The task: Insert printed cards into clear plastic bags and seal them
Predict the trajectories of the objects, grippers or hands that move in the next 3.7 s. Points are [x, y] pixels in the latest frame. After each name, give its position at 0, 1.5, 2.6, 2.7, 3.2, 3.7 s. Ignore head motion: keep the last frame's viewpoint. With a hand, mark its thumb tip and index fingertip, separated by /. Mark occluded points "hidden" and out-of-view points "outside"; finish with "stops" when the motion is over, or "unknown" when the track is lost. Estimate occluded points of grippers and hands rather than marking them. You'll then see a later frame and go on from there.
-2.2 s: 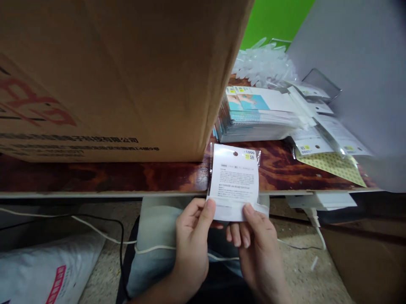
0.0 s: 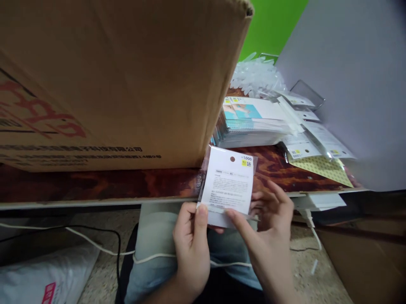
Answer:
printed card in clear plastic bag: [228, 187] [243, 193] [260, 197] [267, 195] [293, 214] [300, 235]
left hand: [201, 205]/[208, 217] [227, 209]/[230, 223] [234, 235]/[243, 210] [239, 237]/[246, 209] [256, 239]/[270, 243] [277, 246]/[256, 283]
right hand: [231, 207]/[262, 182] [242, 216]/[245, 202] unknown

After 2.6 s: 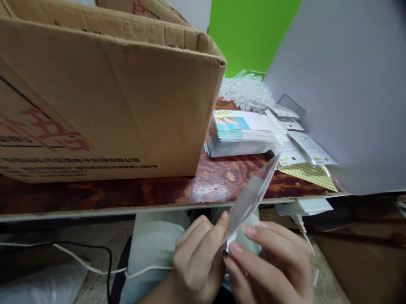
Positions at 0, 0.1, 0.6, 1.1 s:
printed card in clear plastic bag: [249, 203] [253, 201] [275, 218] [281, 236]
left hand: [226, 240]/[232, 215] [230, 242]/[235, 214] [245, 242]/[257, 245] [262, 247]/[244, 284]

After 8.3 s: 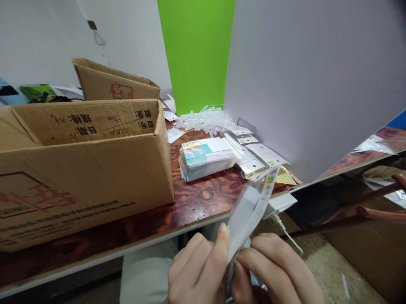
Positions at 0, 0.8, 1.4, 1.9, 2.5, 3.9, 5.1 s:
printed card in clear plastic bag: [247, 220] [248, 217] [253, 221] [252, 219] [249, 224] [239, 245] [233, 243]
left hand: [223, 252]/[233, 229] [219, 246]/[231, 227] [231, 235]/[227, 268] [229, 229]/[222, 260] [235, 232]/[228, 257] [218, 225]/[205, 259] [207, 234]/[215, 234]
right hand: [237, 252]/[232, 262] [243, 239]/[237, 245] [241, 237]/[237, 242] [233, 251]/[214, 230] [249, 242]/[230, 216] [244, 239]/[234, 235] [238, 224]/[247, 241]

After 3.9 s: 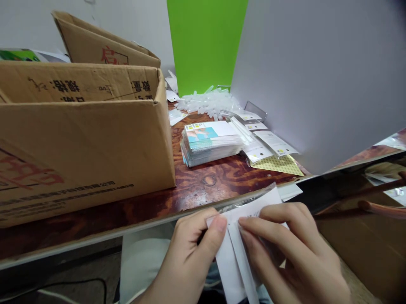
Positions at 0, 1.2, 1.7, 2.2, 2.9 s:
printed card in clear plastic bag: [251, 236] [241, 232] [245, 247] [246, 239] [237, 245]
left hand: [227, 214]/[211, 249] [212, 222]/[221, 222] [220, 220]/[223, 232] [229, 227]/[219, 219] [220, 211]/[214, 199]
right hand: [255, 230]/[245, 225] [247, 213]/[254, 231] [252, 215]/[260, 240] [255, 210]/[262, 235] [255, 220]/[239, 199]

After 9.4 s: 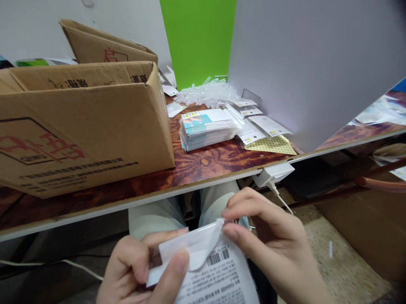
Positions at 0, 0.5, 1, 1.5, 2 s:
right hand: [225, 224]/[223, 221] [218, 225]/[223, 233] [214, 228]/[223, 235] [217, 233]/[217, 235] [217, 232]/[227, 227]

